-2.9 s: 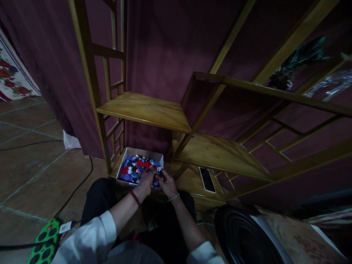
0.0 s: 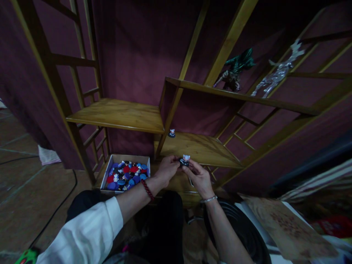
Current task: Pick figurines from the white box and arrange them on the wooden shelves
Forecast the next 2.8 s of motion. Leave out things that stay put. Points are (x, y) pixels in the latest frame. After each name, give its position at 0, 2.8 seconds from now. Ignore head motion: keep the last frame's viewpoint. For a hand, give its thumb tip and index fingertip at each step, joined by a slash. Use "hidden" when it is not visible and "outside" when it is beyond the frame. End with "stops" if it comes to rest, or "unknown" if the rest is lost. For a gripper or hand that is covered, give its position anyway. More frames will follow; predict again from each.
small white cat figurine on a dark round base: (185, 161) (183, 134)
left hand: (181, 164)/(184, 160) (186, 142)/(187, 140)
right hand: (183, 168)/(184, 159) (182, 137)/(181, 134)

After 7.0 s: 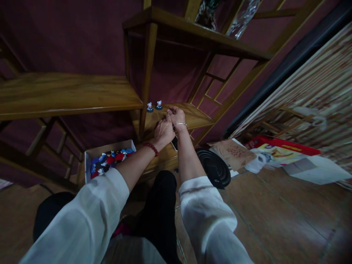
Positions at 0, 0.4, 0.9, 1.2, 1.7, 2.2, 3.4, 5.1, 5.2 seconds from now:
left hand: (170, 128)/(170, 116) (166, 136)/(169, 118) (157, 152)/(160, 132) (153, 160)/(159, 148) (141, 170)/(146, 165) (130, 175)/(133, 169) (120, 173)/(123, 169) unknown
right hand: (168, 110)/(168, 107) (172, 113)/(170, 109) (163, 127)/(161, 122) (158, 135)/(156, 129) (144, 152)/(140, 148) (133, 162)/(128, 159) (127, 170)/(125, 161) (124, 172)/(123, 167) (124, 172)/(123, 167)

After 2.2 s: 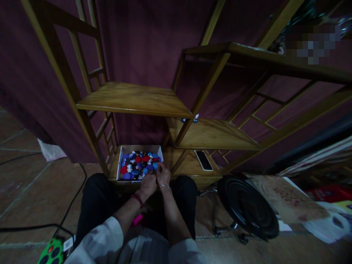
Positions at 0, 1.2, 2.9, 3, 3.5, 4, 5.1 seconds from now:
left hand: (156, 179)/(159, 175) (146, 174)/(149, 171) unknown
right hand: (160, 167)/(156, 163) (152, 173)/(151, 165) (149, 175)/(148, 169) (149, 175)/(149, 169) (149, 175)/(148, 172) (150, 173)/(150, 172) (152, 171)/(153, 171)

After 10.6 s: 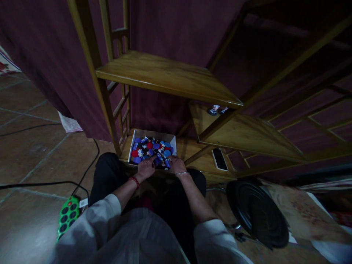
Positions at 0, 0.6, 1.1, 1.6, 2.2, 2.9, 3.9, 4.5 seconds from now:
left hand: (153, 165)/(156, 155) (153, 165)/(156, 156) (153, 165)/(156, 157) (153, 165)/(157, 156) (154, 166)/(158, 160) (160, 158)/(164, 156) stops

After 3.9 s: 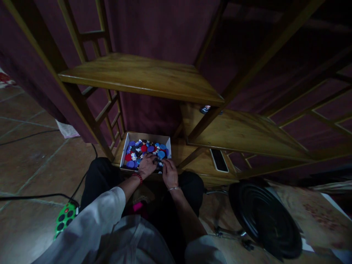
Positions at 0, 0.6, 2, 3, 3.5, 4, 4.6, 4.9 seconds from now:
left hand: (156, 161)/(158, 159) (154, 162)/(157, 161) (153, 158)/(156, 158) (153, 161)/(156, 156) (142, 159)/(146, 155) (138, 156)/(141, 151) (137, 152)/(137, 150) (138, 152)/(137, 151)
right hand: (165, 165)/(161, 160) (160, 159)/(157, 150) (162, 162)/(160, 162) (161, 159)/(154, 151) (160, 161)/(152, 152) stops

